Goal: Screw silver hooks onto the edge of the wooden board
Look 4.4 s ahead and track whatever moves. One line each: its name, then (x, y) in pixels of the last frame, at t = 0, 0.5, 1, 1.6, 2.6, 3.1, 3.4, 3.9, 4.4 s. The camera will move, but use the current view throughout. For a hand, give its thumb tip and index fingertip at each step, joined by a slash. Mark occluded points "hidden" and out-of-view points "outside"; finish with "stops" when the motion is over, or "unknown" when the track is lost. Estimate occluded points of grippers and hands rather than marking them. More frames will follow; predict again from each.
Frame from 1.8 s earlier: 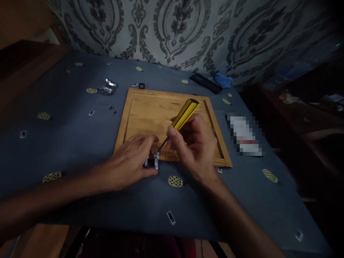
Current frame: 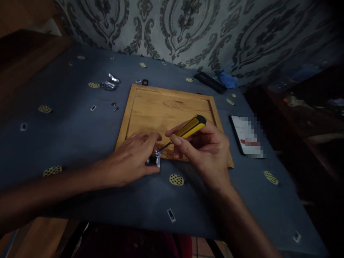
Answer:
yellow and black screwdriver: (183, 132) (185, 134) (183, 137) (184, 137) (181, 141) (181, 141) (181, 141) (181, 140) (198, 131)
right hand: (165, 136)/(177, 135) (168, 139)/(176, 138) (165, 145)/(176, 142) (163, 144)/(177, 144) unknown

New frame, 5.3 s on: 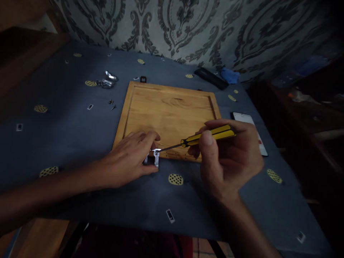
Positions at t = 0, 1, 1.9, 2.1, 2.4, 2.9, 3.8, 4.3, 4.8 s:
yellow and black screwdriver: (198, 139) (174, 123) (177, 131) (179, 132) (178, 128) (180, 129) (187, 129) (184, 131) (184, 131)
right hand: (200, 133)/(204, 125) (161, 121)/(169, 109) (165, 136)/(172, 130) (161, 137)/(177, 133) (169, 131)/(167, 120) (167, 133)/(171, 117) (174, 125)/(187, 132) (165, 132)/(185, 132) (164, 139)/(176, 124)

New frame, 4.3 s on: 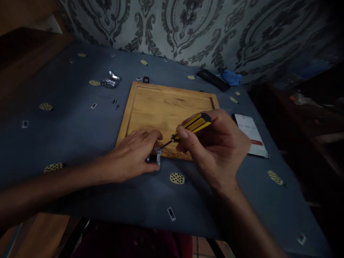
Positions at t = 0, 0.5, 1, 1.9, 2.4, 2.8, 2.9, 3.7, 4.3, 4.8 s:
yellow and black screwdriver: (187, 130) (187, 130) (183, 133) (187, 130) (184, 133) (183, 133) (186, 134) (190, 133) (187, 138) (190, 135)
right hand: (169, 130)/(188, 130) (167, 137)/(179, 122) (164, 140)/(183, 136) (170, 131)/(192, 137) (165, 136)/(184, 136) (167, 137)/(177, 135) (164, 139)/(186, 140) (166, 134)/(189, 139) (167, 140)/(180, 137) (170, 136)/(191, 137)

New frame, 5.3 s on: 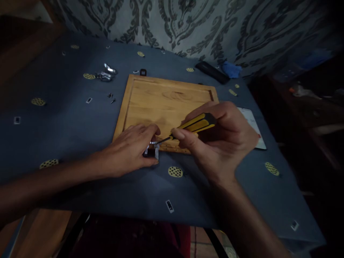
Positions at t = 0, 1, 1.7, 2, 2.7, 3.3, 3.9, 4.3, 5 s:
yellow and black screwdriver: (187, 128) (184, 127) (184, 125) (195, 124) (190, 126) (187, 130) (189, 127) (194, 124) (184, 124)
right hand: (166, 130)/(192, 133) (167, 129)/(177, 122) (171, 129)/(174, 116) (174, 120)/(195, 127) (169, 123)/(190, 130) (162, 139)/(177, 132) (169, 127)/(189, 127) (173, 122)/(196, 130) (170, 129)/(179, 121)

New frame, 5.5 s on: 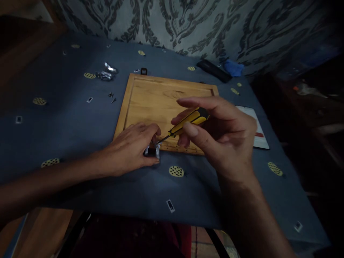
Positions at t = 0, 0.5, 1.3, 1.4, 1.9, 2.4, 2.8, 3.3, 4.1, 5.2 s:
yellow and black screwdriver: (185, 124) (196, 121) (184, 124) (185, 128) (186, 129) (191, 127) (189, 128) (185, 140) (186, 128) (187, 125)
right hand: (172, 128)/(180, 110) (179, 117)/(204, 121) (176, 125)/(178, 113) (172, 128)/(182, 123) (170, 131)/(188, 126) (172, 126)/(200, 125) (169, 130)/(197, 126) (161, 146)/(183, 140) (168, 130)/(190, 127) (167, 125)/(191, 130)

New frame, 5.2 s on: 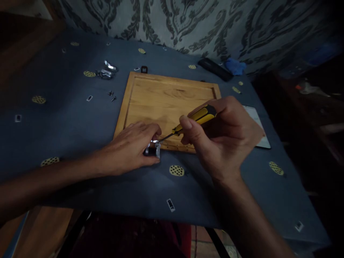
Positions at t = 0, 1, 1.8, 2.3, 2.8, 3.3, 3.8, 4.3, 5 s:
right hand: (169, 123)/(193, 128) (171, 120)/(193, 130) (169, 123)/(192, 130) (171, 122)/(196, 131) (166, 131)/(187, 130) (167, 131)/(180, 129) (164, 129)/(180, 129) (166, 127)/(175, 122) (172, 120)/(178, 113)

